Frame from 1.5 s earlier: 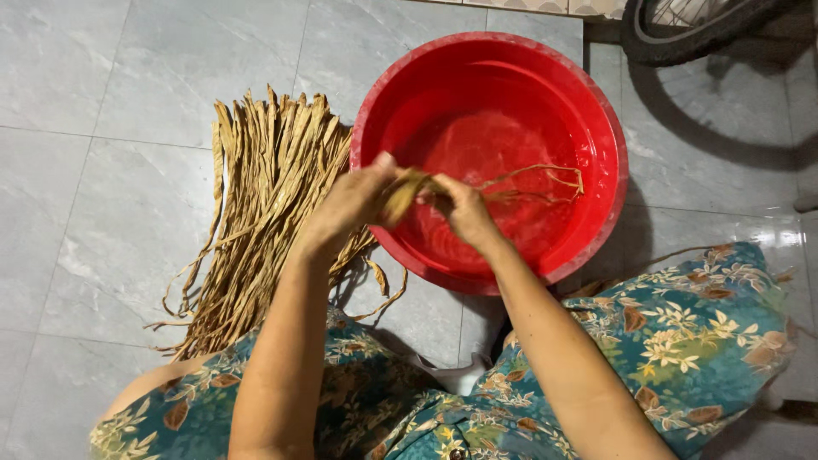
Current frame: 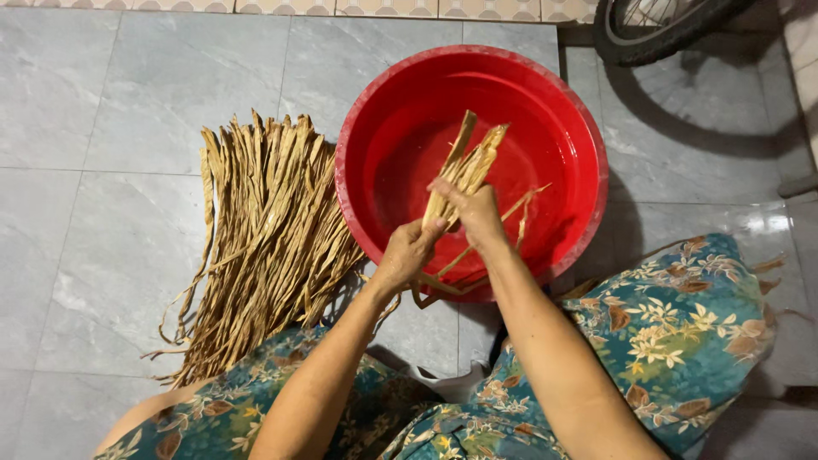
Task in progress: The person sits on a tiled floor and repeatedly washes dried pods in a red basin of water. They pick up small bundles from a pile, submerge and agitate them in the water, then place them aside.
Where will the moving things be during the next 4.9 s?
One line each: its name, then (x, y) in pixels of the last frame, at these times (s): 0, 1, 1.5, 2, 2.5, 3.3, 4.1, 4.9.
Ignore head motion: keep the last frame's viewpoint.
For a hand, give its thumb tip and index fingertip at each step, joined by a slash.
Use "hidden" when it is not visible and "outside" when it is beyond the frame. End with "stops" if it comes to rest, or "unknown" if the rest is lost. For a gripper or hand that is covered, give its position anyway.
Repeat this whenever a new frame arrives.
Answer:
bundle of dried tan pods: (454, 192) (462, 149) (457, 189) (534, 101) (755, 86) hidden hidden hidden
left hand: (443, 221)/(447, 239) (405, 201)/(392, 178) (410, 212)/(406, 197) (397, 202)/(396, 193) (384, 198)/(386, 188) (274, 218)/(273, 214) (307, 259)/(303, 255) (312, 150)/(295, 151)
right hand: (444, 179)/(443, 179) (502, 175)/(498, 162) (492, 232)/(493, 230) (673, 61)/(666, 67) (752, 404)/(757, 404) (683, 356)/(692, 349) (488, 189)/(482, 170) (398, 198)/(391, 93)

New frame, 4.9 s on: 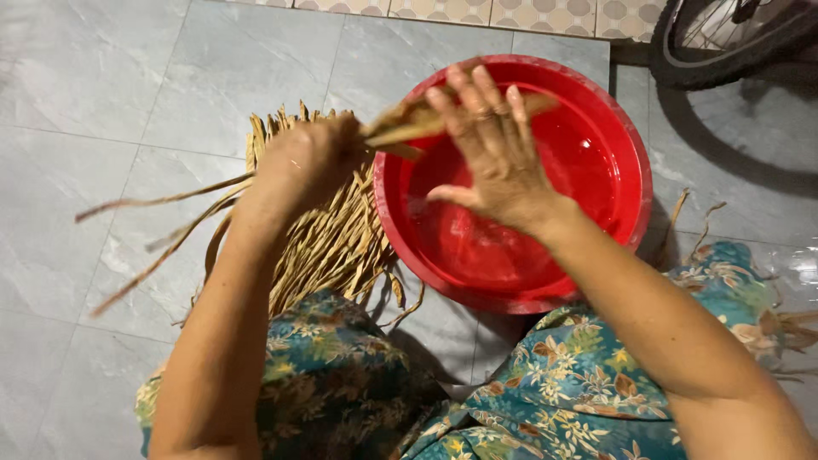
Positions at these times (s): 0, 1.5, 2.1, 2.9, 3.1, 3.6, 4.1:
bundle of dried tan pods: (320, 151) (501, 165) (480, 170) (487, 162) (487, 155) (478, 161) (477, 175)
left hand: (361, 146)/(344, 146) (427, 204)/(429, 182) (455, 246)/(450, 226) (470, 199)/(475, 210) (465, 203)/(473, 210) (463, 205)/(461, 196) (467, 218)/(472, 235)
right hand: (435, 198)/(441, 99) (483, 216)/(493, 221) (490, 226)/(485, 230) (468, 193)/(461, 192) (472, 184)/(462, 187) (468, 189)/(466, 193) (457, 231)/(450, 233)

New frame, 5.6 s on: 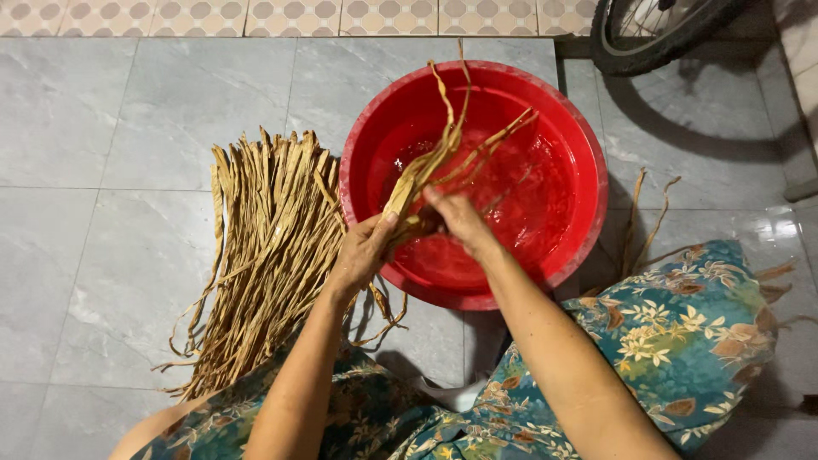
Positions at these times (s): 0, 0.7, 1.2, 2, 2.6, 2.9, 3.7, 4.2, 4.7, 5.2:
bundle of dried tan pods: (422, 179) (420, 219) (356, 174) (422, 203) (423, 186) (428, 207) (410, 213) (408, 229) (397, 237) (423, 243)
left hand: (390, 217)/(404, 233) (379, 251)/(388, 252) (300, 210)/(313, 229) (376, 232)/(388, 240) (369, 228)/(389, 234) (393, 246)/(401, 249) (373, 236)/(385, 222) (354, 255)/(368, 262) (345, 260)/(355, 254) (355, 279)/(361, 278)
right hand: (434, 186)/(424, 204) (514, 167)/(507, 175) (507, 170)/(501, 175) (504, 165)/(500, 169) (433, 192)/(432, 209) (438, 193)/(438, 208) (452, 185)/(441, 192) (477, 179)/(469, 188) (493, 180)/(484, 184) (458, 185)/(452, 198)

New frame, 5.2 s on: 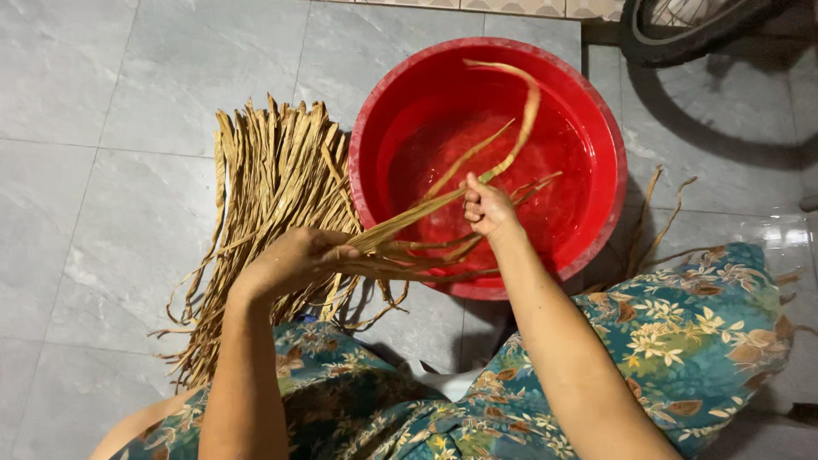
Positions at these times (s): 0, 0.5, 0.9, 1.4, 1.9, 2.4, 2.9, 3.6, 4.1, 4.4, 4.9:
bundle of dried tan pods: (428, 224) (360, 208) (448, 201) (459, 180) (435, 189) (455, 201) (457, 207) (467, 212) (448, 200) (460, 217) (440, 197)
left hand: (358, 255)/(364, 255) (280, 226)/(288, 237) (394, 199)/(397, 193) (441, 206)/(414, 173) (441, 217)/(442, 211) (454, 221)/(452, 228) (447, 221)/(451, 237) (456, 233)/(453, 242) (427, 215)/(435, 236) (442, 230)/(440, 245) (437, 203)/(435, 198)
right hand: (468, 167)/(460, 180) (572, 165)/(560, 166) (408, 221)/(413, 178) (450, 182)/(429, 181) (435, 194)/(438, 200) (503, 168)/(496, 173) (464, 176)/(462, 183) (469, 178)/(468, 173) (483, 174)/(460, 175) (497, 169)/(496, 163) (466, 200)/(441, 168)

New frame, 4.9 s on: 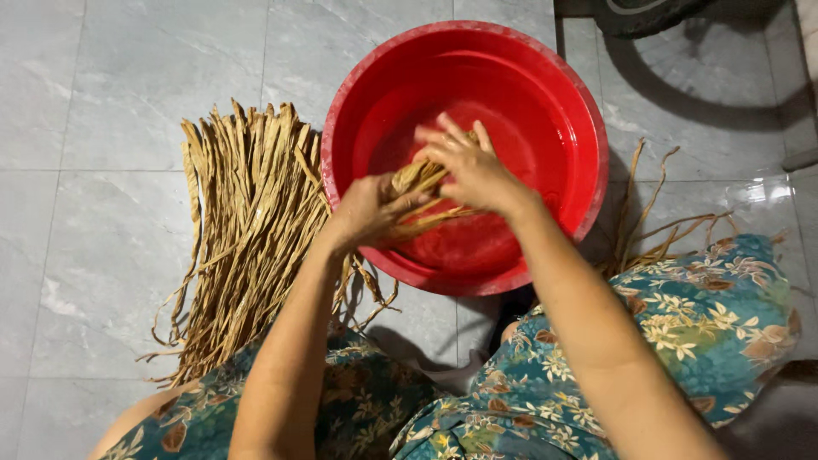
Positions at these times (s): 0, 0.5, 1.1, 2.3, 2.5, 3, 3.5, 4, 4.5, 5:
bundle of dried tan pods: (422, 189) (484, 132) (443, 164) (435, 158) (441, 175) (739, 100) hidden hidden hidden hidden
left hand: (419, 196)/(416, 190) (397, 192)/(395, 179) (452, 232)/(445, 250) (407, 203)/(386, 197) (409, 200)/(393, 193) (410, 190)/(410, 186) (383, 196)/(385, 189) (340, 166)/(341, 155) (288, 229)/(283, 228) (372, 245)/(323, 221)
right hand: (449, 189)/(420, 159) (491, 208)/(501, 180) (470, 240)/(451, 213) (477, 240)/(461, 225) (505, 226)/(490, 218) outside unknown

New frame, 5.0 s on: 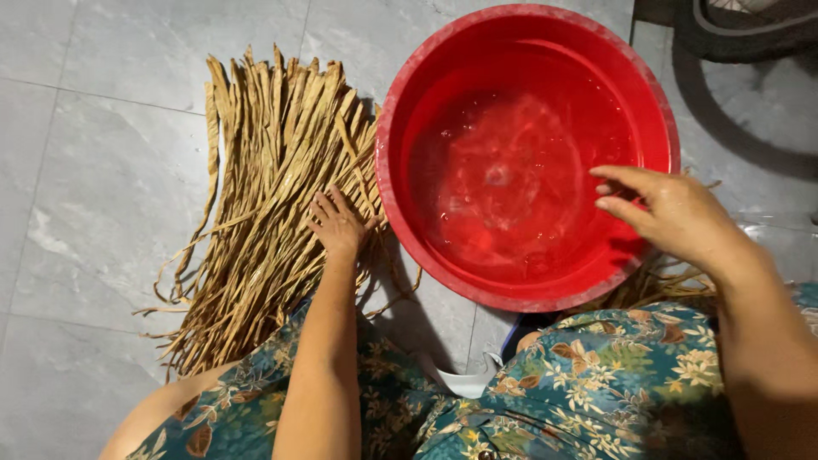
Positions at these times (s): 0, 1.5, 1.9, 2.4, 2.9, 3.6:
bundle of dried tan pods: hidden (274, 110) (385, 130) (511, 88) (470, 116) (465, 129)
left hand: (376, 215)/(329, 183) (284, 133)/(289, 137) (344, 192)/(340, 177) (222, 213)/(193, 183) (392, 198)/(389, 176) (448, 193)/(442, 188)
right hand: (605, 204)/(600, 168) (494, 180)/(500, 95) (486, 115)/(469, 92) (533, 133)/(562, 113) (454, 206)/(468, 175) (460, 185)/(445, 188)

